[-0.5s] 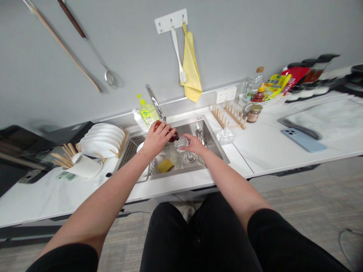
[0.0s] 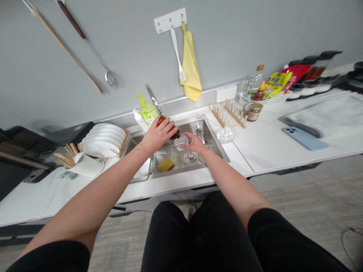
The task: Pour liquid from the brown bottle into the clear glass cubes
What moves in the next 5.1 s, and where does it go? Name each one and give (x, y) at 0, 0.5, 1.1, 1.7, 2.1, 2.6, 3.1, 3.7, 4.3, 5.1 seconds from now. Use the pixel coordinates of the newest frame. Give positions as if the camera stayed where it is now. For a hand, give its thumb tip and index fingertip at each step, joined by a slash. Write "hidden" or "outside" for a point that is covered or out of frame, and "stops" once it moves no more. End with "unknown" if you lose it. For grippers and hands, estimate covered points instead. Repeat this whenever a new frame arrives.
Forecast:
brown bottle: (170, 129) (171, 128) (161, 144) (158, 157) (159, 157) (159, 157) (158, 157) (164, 183) (272, 142) (253, 136)
clear glass cube bottle: (181, 142) (182, 142) (180, 145) (189, 152) (224, 152) (236, 151) stops
left hand: (169, 134)/(179, 129) (170, 133)/(181, 129) (165, 151)/(158, 138) (165, 162)/(154, 153) (166, 162)/(155, 153) (166, 162)/(155, 152) (165, 163)/(154, 153) (168, 197)/(157, 176) (157, 177)/(155, 169) (157, 177)/(156, 170)
right hand: (179, 147)/(180, 135) (179, 147)/(180, 135) (178, 151)/(179, 139) (185, 159)/(191, 146) (218, 157)/(231, 149) (227, 152)/(245, 147) (230, 158)/(251, 146) (158, 198)/(166, 171) (261, 147)/(282, 132) (233, 155)/(250, 142)

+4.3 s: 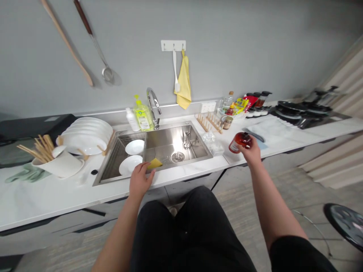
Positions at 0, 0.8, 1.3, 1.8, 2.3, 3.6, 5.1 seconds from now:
brown bottle: (240, 142) (230, 137) stops
clear glass cube bottle: (217, 148) (217, 148) (218, 148) (198, 151) (170, 160) (169, 163) (171, 163)
white pump top with tube: (83, 179) (83, 179) (83, 179) (83, 179) (83, 179) (151, 156) (169, 158)
left hand: (154, 170)/(152, 164) (155, 170)/(152, 164) (154, 170)/(152, 165) (153, 171)/(152, 166) (144, 169)/(141, 165) (155, 158)/(153, 153) (171, 162)/(178, 152)
right hand: (234, 145)/(246, 136) (217, 150)/(228, 142) (212, 151)/(223, 144) (195, 158)/(199, 145) (169, 168)/(171, 154) (169, 172)/(169, 157) (168, 171)/(168, 156)

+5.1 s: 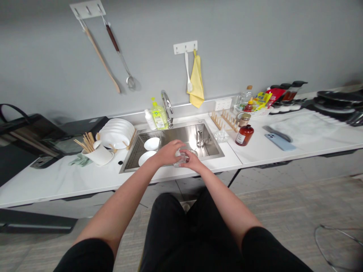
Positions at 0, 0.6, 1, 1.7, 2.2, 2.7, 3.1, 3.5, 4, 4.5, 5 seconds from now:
clear glass cube bottle: (181, 159) (181, 160) (182, 160) (182, 159) (181, 160) (180, 165) (196, 154) (230, 145) (226, 140) stops
white pump top with tube: (178, 153) hidden hidden hidden hidden hidden (198, 153) (232, 144) (228, 138) stops
left hand: (180, 157)/(186, 149) (179, 161)/(187, 154) (182, 160)/(184, 155) (182, 161)/(185, 154) (181, 158)/(180, 155) (177, 162)/(183, 163) (166, 158)/(165, 153) (168, 160)/(168, 156) (168, 160)/(168, 156) (155, 157)/(156, 154) (124, 160)/(117, 158)
right hand: (178, 166)/(179, 153) (178, 167)/(179, 153) (178, 167)/(178, 153) (178, 167)/(179, 153) (179, 166)/(179, 153) (182, 172)/(179, 158) (193, 158)/(200, 148) (224, 146)/(235, 141) (220, 143)/(231, 139) (201, 156)/(203, 158) (215, 151)/(216, 150)

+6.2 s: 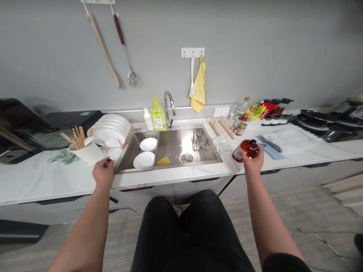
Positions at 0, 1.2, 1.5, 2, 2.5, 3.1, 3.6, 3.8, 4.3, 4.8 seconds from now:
brown bottle: hidden (196, 190) (195, 192) (194, 191) (196, 191) (245, 156) (245, 148) stops
small black bottle cap: (107, 163) (191, 187) (191, 189) (192, 187) (193, 187) (250, 147) (250, 140) stops
left hand: (113, 161)/(110, 159) (188, 187)/(190, 184) (191, 188)/(190, 184) (186, 186)/(184, 169) (193, 190)/(189, 176) (153, 166)/(151, 163) (149, 164)/(145, 160) (147, 164)/(144, 161) stops

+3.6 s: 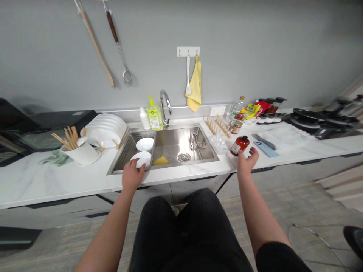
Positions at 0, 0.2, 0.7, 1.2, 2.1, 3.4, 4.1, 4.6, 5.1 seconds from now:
clear glass cube bottle: (221, 146) (221, 146) (221, 146) (221, 146) (222, 149) (185, 166) (184, 167) stops
white pump top with tube: (223, 144) (223, 144) (223, 144) (223, 144) (225, 147) (184, 164) stops
left hand: (144, 163)/(140, 159) (143, 163)/(140, 160) (141, 163)/(139, 161) (141, 163)/(140, 161) (141, 164)/(139, 162) (187, 167)/(187, 157) (189, 168)/(184, 155) (187, 168)/(184, 154) (186, 167)/(183, 153)
right hand: (236, 150)/(248, 147) (212, 159)/(214, 161) (206, 161)/(207, 162) (236, 151)/(244, 152) (216, 154)/(225, 147) (184, 178)/(183, 162) stops

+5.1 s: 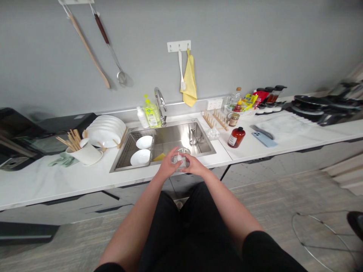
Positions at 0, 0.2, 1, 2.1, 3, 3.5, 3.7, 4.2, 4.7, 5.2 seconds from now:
brown bottle: (237, 137) (237, 137) (237, 137) (237, 137) (237, 137) (237, 137) (237, 137) (237, 137) (236, 137) (230, 143)
clear glass cube bottle: (180, 163) (180, 164) (180, 164) (179, 164) (177, 162) (174, 162) (173, 163) (169, 164) stops
white pump top with tube: (179, 158) (179, 158) (176, 154) (172, 152) (119, 164) (93, 172) (93, 173) (93, 172) (95, 175) (95, 175)
small black bottle cap: (240, 129) (240, 129) (240, 129) (240, 129) (240, 129) (240, 129) (240, 129) (240, 129) (240, 130) (233, 131)
left hand: (182, 162)/(179, 148) (182, 160)/(177, 149) (180, 157)/(177, 148) (177, 154)/(172, 145) (119, 166)/(116, 165) (98, 172)/(93, 173) (100, 171)/(96, 172) (101, 170)/(95, 170) (99, 181)/(89, 178) (124, 188)/(123, 184)
right hand: (179, 171)/(179, 156) (179, 172)/(179, 157) (179, 172)/(178, 157) (180, 172)/(178, 157) (177, 170)/(176, 153) (175, 170)/(174, 153) (173, 171)/(172, 153) (169, 174)/(169, 152) (230, 141)/(247, 137) (221, 146)/(230, 138)

